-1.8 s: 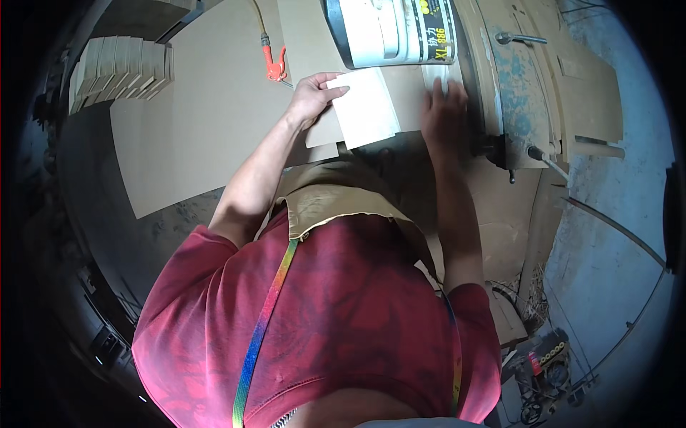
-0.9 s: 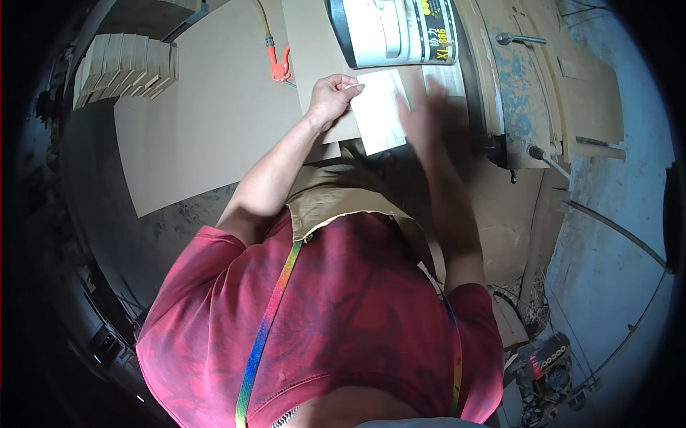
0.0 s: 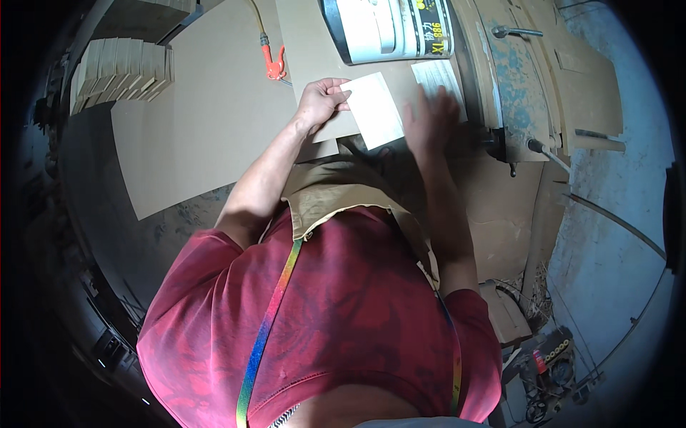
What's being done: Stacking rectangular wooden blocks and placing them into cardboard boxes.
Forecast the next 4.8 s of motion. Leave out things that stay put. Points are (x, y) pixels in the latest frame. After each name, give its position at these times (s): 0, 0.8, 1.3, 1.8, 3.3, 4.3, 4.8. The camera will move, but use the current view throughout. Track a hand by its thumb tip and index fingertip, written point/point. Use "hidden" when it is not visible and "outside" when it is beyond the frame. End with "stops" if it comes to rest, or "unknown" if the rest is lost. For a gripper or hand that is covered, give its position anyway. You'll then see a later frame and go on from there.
small handful of thin wooden boards: (374, 109) (385, 111) (447, 85) (452, 66) hidden hidden hidden
tall stack of wooden boards: (124, 57) (124, 57) (124, 57) (124, 57) (124, 57) (107, 105) (126, 75)
left hand: (347, 94)/(351, 87) (359, 94)/(359, 91) (391, 92)/(391, 91) (310, 145)/(310, 144) (247, 203)/(249, 200) (235, 91)/(235, 87) (244, 90)/(248, 86)
right hand: (415, 105)/(423, 88) (420, 88)/(431, 73) (434, 109)/(443, 93) (432, 103)/(438, 94) (306, 57)/(314, 67) (234, 14)/(237, 21) (260, 11)/(263, 20)

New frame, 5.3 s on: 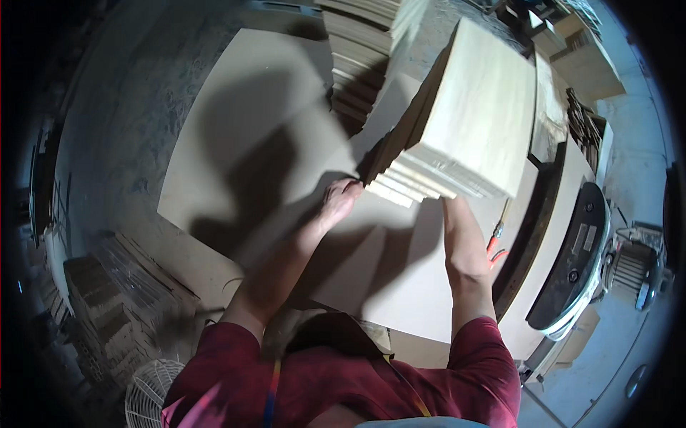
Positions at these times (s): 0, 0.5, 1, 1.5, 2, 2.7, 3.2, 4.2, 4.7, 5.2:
tall stack of wooden boards: (450, 134) (410, 213) (417, 268) (435, 326) stops
tall stack of wooden boards: (359, 56) (359, 56) (359, 56) (359, 56) (359, 56) (405, 37) (356, 86) (421, 232) (579, 100) (579, 100)
left hand: (357, 186)/(361, 188) (329, 208)/(338, 215) (347, 230)/(346, 240) (366, 244)/(357, 254) (295, 174)/(298, 180) (364, 67)/(372, 77) (332, 129)/(343, 131) (373, 208)/(375, 204) (276, 226)/(280, 225) (269, 288)/(273, 290)
right hand: (454, 141)/(435, 137) (404, 177)/(392, 185) (407, 205)/(393, 209) (462, 236)/(444, 220) (395, 258)/(377, 255) (422, 90)/(405, 81) (384, 146)/(372, 138) (373, 238)/(381, 228) (408, 239)/(397, 234) (315, 184)/(305, 189)

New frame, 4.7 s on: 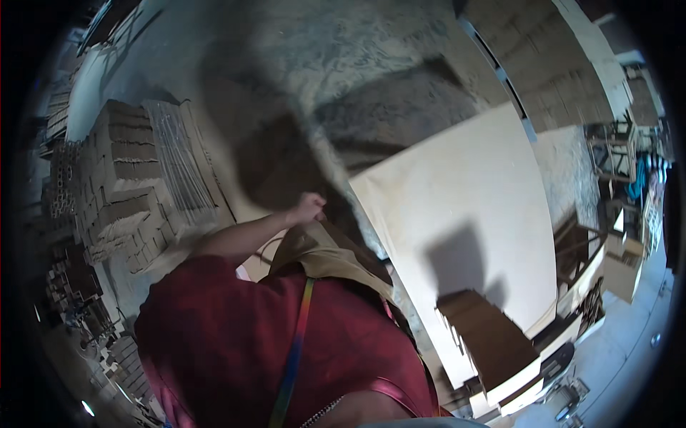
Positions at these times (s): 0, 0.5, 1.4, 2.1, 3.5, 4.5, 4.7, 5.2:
bundle of thin wooden boards: hidden hidden hidden hidden (599, 343) (584, 344) (573, 347) (595, 319)
left hand: (322, 209)/(325, 210) (274, 250)/(276, 255) (315, 194)/(311, 198) (371, 73)/(365, 77) (548, 204)/(544, 205) (577, 270)/(572, 267) (574, 291)/(568, 288) (560, 283)/(553, 277)
right hand: (419, 291)/(412, 280) (379, 198)/(367, 196) (365, 108)/(356, 115) (407, 164)/(400, 155) (475, 231)/(470, 224) (554, 334)/(554, 343) (546, 345)/(548, 354) (564, 318)/(568, 325)

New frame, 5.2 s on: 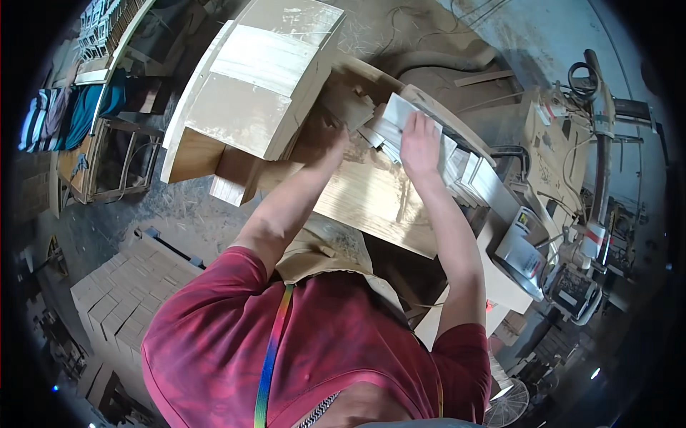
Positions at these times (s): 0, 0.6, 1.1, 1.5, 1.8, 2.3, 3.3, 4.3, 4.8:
bundle of thin wooden boards: (407, 120) (391, 138) (387, 142) (396, 155) (395, 159) (390, 181) (334, 162) (331, 150) (320, 141)
left hand: (352, 129)/(350, 140) (321, 112)/(322, 121) (328, 119)/(318, 130) (361, 138)/(372, 158) (385, 138)/(395, 158) (386, 168)/(390, 181) (318, 138)/(332, 141) (329, 138)/(326, 145) (318, 129)/(309, 139)
right hand: (409, 134)/(414, 116) (393, 145)/(414, 135) (389, 150)/(419, 143) (393, 151)/(419, 149) (392, 157)/(414, 153) (395, 185)/(410, 181) (326, 151)/(348, 131) (373, 191)/(377, 156) (380, 181)/(379, 148)

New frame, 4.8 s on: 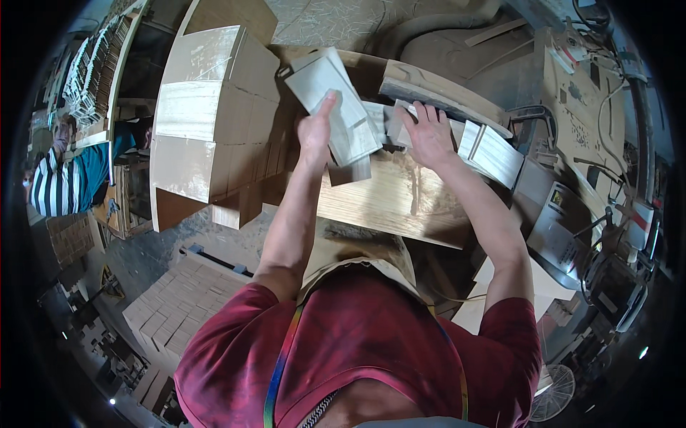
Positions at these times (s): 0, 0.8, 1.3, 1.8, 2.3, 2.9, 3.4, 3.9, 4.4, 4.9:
bundle of thin wooden boards: (334, 109) (296, 142) (314, 187) (378, 193) (422, 233) (485, 215) (476, 237) (471, 238) (473, 237) (473, 204)
left hand: (333, 99)/(329, 112) (282, 114)/(280, 105) (288, 105)/(300, 97) (359, 123)/(370, 126) (378, 158)/(382, 145) (448, 179)/(469, 124) (424, 202)/(461, 151) (427, 216)/(461, 170) (444, 233)/(476, 184) (460, 214)/(460, 175)
right hand: (411, 143)/(402, 108) (397, 133)/(402, 109) (430, 197)/(422, 186) (413, 166)/(408, 147) (376, 177)/(412, 153) (471, 227)/(502, 207) (449, 235)/(481, 227) (462, 239)/(470, 224) (476, 252)/(480, 235) (502, 191)/(493, 179)

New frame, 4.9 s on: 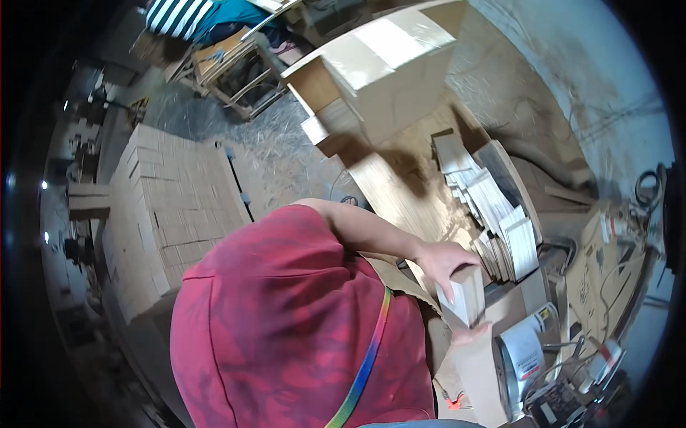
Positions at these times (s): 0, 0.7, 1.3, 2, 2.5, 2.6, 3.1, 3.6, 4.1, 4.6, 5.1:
bundle of thin wooden boards: (465, 294) (325, 200) (385, 181) (363, 145) (377, 145) stops
small pile of thin wooden boards: (519, 246) (519, 246) (519, 246) (519, 246) (519, 246) (519, 246) (528, 255) (517, 248) (516, 250) (529, 261) (523, 273)
overlapping bunch of pale wooden boards: (488, 200) (488, 200) (488, 200) (488, 200) (488, 200) (488, 200) (529, 232) (521, 226) (519, 228) (523, 230) (528, 220)
left hand: (446, 299)/(469, 271) (385, 189)/(380, 157) (367, 198)/(358, 202) (350, 161)/(355, 170) (335, 193)/(336, 201) (349, 212)/(347, 219) (474, 206)/(466, 212) (480, 207)/(474, 213) (479, 212)/(472, 218) (477, 217)/(473, 225) (461, 203)/(474, 218)
right hand: (484, 315)/(483, 303) (411, 204)/(403, 170) (418, 199)/(417, 197) (369, 168)/(369, 186) (411, 231)/(408, 234) (445, 261)/(443, 259) (516, 267)/(545, 260) (501, 267)/(532, 258) (504, 270)/(532, 252) (514, 282)/(543, 264) (474, 229)/(503, 212)

